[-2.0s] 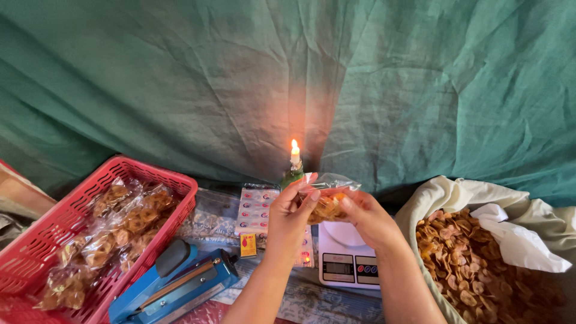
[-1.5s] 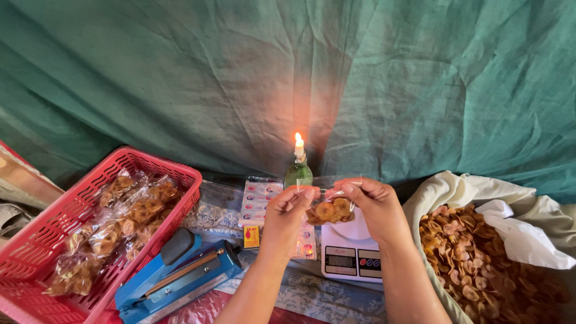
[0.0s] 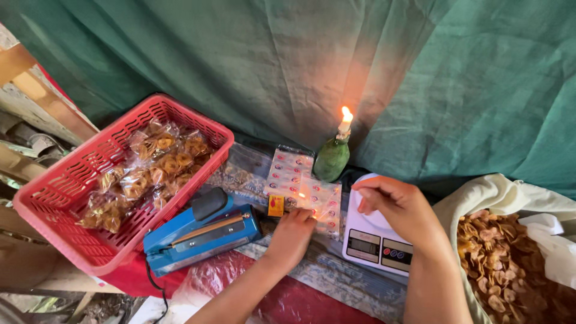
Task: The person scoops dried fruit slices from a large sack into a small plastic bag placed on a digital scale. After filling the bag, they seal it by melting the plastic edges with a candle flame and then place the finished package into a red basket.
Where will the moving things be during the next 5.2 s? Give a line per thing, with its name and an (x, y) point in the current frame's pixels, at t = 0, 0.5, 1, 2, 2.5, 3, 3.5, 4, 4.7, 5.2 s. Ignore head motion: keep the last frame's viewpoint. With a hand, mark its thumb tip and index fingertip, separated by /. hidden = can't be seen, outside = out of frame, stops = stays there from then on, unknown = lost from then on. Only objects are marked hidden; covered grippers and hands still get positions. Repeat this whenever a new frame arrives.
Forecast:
small clear plastic bag: hidden (322, 202) (320, 214) (385, 201) (380, 225) (449, 231) (463, 218) (458, 214) (448, 216) (445, 212)
left hand: (308, 232)/(310, 225) (317, 207)/(316, 203) (317, 208)/(316, 207) (363, 203)/(359, 223) (386, 208)/(377, 224) (459, 219)/(450, 224) (458, 203)/(460, 192) (451, 207)/(465, 201) (442, 211)/(455, 200) (438, 201)/(448, 192)
right hand: (362, 196)/(353, 189) (327, 230)/(325, 213) (327, 239)/(322, 229) (423, 213)/(409, 209) (383, 226)/(391, 213) (451, 231)/(453, 222) (485, 228)/(478, 206) (508, 282)/(514, 278) (503, 237)/(506, 224) (507, 287)/(511, 283)

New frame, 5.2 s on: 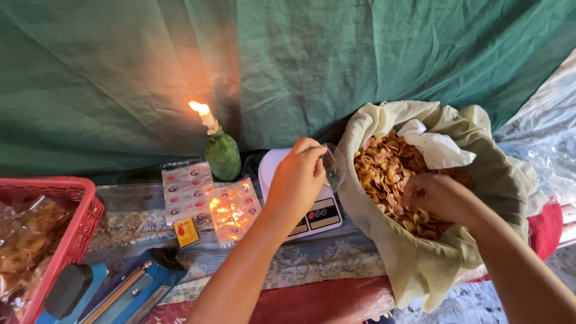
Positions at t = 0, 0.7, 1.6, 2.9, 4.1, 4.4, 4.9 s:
small clear plastic bag: (330, 168) (326, 163) (320, 159) (327, 166) (323, 162) (333, 161) (320, 166)
dried fruit slice: hidden hidden hidden (393, 161) (342, 178) (324, 184) (313, 187)
dried fruit slice: hidden hidden hidden hidden (412, 184) (374, 140) (324, 158)
left hand: (321, 161)/(325, 149) (317, 158)/(320, 146) (309, 152)/(312, 137) (315, 160)/(318, 150) (312, 153)/(316, 142) (325, 155)/(330, 147) (313, 153)/(319, 144)
right hand: (404, 202)/(405, 197) (369, 143)/(367, 135) (443, 176)/(455, 157) (404, 163)/(401, 154) (413, 184)/(409, 175) (387, 145)/(382, 127) (335, 153)/(327, 135)

